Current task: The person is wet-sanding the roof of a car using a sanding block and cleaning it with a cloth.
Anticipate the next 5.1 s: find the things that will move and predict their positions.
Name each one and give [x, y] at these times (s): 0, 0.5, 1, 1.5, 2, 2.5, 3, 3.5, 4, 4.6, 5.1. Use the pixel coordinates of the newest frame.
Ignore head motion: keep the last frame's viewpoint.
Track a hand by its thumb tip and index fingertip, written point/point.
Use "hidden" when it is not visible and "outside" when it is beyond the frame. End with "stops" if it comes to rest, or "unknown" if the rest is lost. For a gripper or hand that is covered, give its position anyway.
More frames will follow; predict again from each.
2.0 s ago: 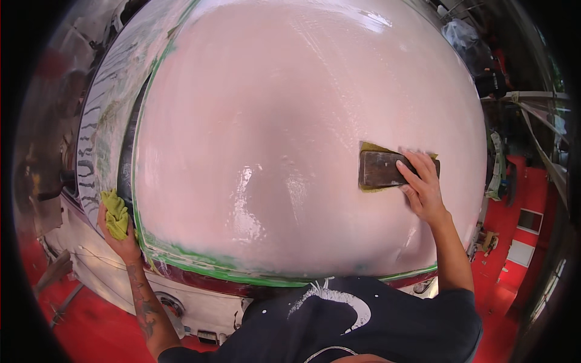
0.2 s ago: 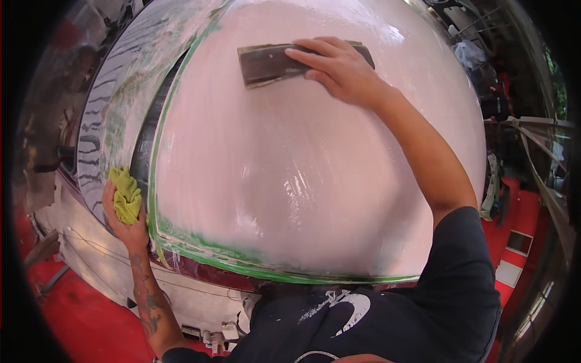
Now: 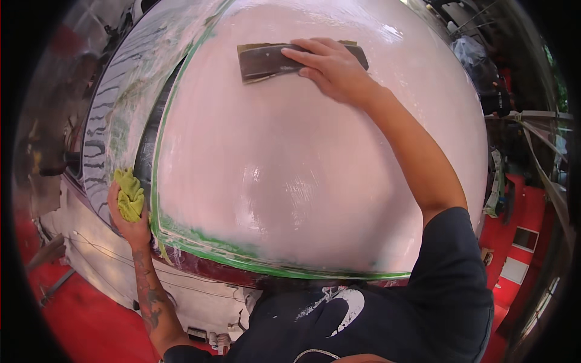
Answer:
dark sanding block with sandpaper: [303, 59] [349, 72] [401, 184] [356, 53] [348, 60] [392, 178] [450, 253] [439, 259] [439, 257] [436, 251] [438, 249]
yellow-green cloth: [129, 194] [125, 197] [121, 198] [124, 196] [124, 196] [122, 181] [213, 75] [286, 38] [415, 165] [221, 125] [381, 228]
left hand: [139, 201]/[117, 183] [136, 203]/[114, 185] [132, 202]/[112, 186] [134, 201]/[113, 184] [135, 202]/[113, 185] [128, 188]/[113, 171] [213, 93]/[202, 57] [322, 56]/[296, 26] [396, 191]/[410, 172] [235, 168]/[225, 132] [351, 255]/[377, 241]
right hand: [304, 73]/[289, 54] [356, 88]/[343, 67] [400, 191]/[396, 171] [356, 64]/[348, 45] [350, 75]/[338, 54] [390, 194]/[388, 171] [462, 259]/[456, 244] [445, 267]/[443, 247] [445, 266]/[444, 245] [445, 261]/[444, 241] [446, 260]/[444, 239]

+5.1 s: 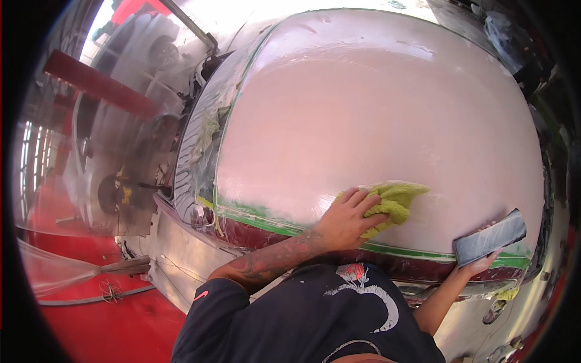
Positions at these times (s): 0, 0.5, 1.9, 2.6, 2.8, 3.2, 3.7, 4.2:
dark sanding block with sandpaper: [490, 238] [484, 219] [432, 284] [395, 336] [387, 346] outside [314, 359] outside
yellow-green cloth: [388, 204] [221, 174] [400, 312] [398, 334] [401, 336] [404, 311] [388, 308] [455, 340]
left hand: [363, 235]/[383, 217] [232, 191]/[226, 175] [417, 314]/[429, 297] [404, 335]/[416, 327] [404, 337]/[412, 332] [393, 318]/[402, 312] [383, 311]/[388, 309] [447, 341]/[465, 333]
right hand: [501, 249]/[496, 225] [496, 230]/[491, 212] [435, 285]/[448, 265] [401, 340]/[399, 330] [388, 351]/[388, 343] outside outside/[313, 360] outside/[375, 361]

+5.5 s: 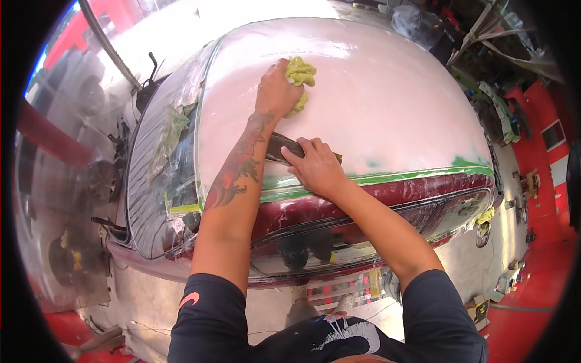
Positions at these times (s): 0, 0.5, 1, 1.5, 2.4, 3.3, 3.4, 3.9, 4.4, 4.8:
dark sanding block with sandpaper: [301, 152] [327, 97] [306, 90] [295, 74] [296, 72] [245, 144] [252, 120] [251, 111] [265, 106] [260, 114]
yellow-green cloth: [298, 83] [236, 152] [234, 163] [238, 161] [236, 160] [191, 169] [195, 165] stops
left hand: [293, 87]/[283, 66] [249, 166]/[227, 140] [249, 178]/[227, 156] [255, 177]/[232, 155] [253, 175]/[231, 150] [200, 179]/[184, 166] stops
right hand: [293, 168]/[288, 147] [325, 116]/[327, 100] [299, 105]/[301, 90] [288, 77]/[290, 65] [287, 74]/[289, 62] [241, 152]/[243, 131] [245, 129]/[248, 111] [246, 129]/[248, 110] [261, 125]/[262, 105] [254, 137]/[254, 116]

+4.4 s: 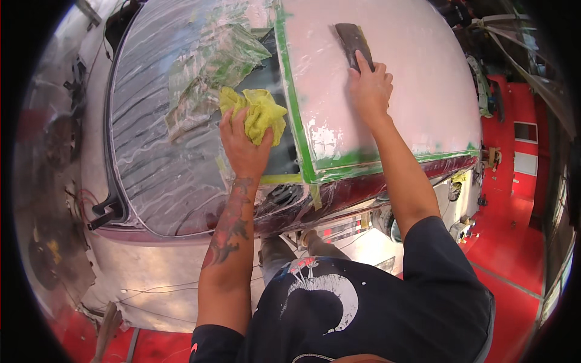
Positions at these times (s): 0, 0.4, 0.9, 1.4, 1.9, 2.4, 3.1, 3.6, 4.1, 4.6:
dark sanding block with sandpaper: [360, 63] [354, 70] [367, 57] [347, 45] [331, 37] [322, 28] [304, 15] [303, 17] [306, 23] [316, 21]
left hand: [264, 129]/[245, 109] [263, 130]/[242, 110] [264, 129]/[243, 110] [267, 131]/[247, 111] [273, 136]/[251, 113] [276, 138]/[253, 113] [273, 140]/[251, 115] stops
right hand: [349, 81]/[354, 60] [340, 92]/[346, 69] [355, 74]/[361, 54] [337, 65]/[339, 43] [323, 52]/[324, 29] [314, 36]/[316, 18] [295, 18]/[300, 3] [289, 20]/[294, 5] [297, 28]/[301, 10] [310, 25]/[311, 9]

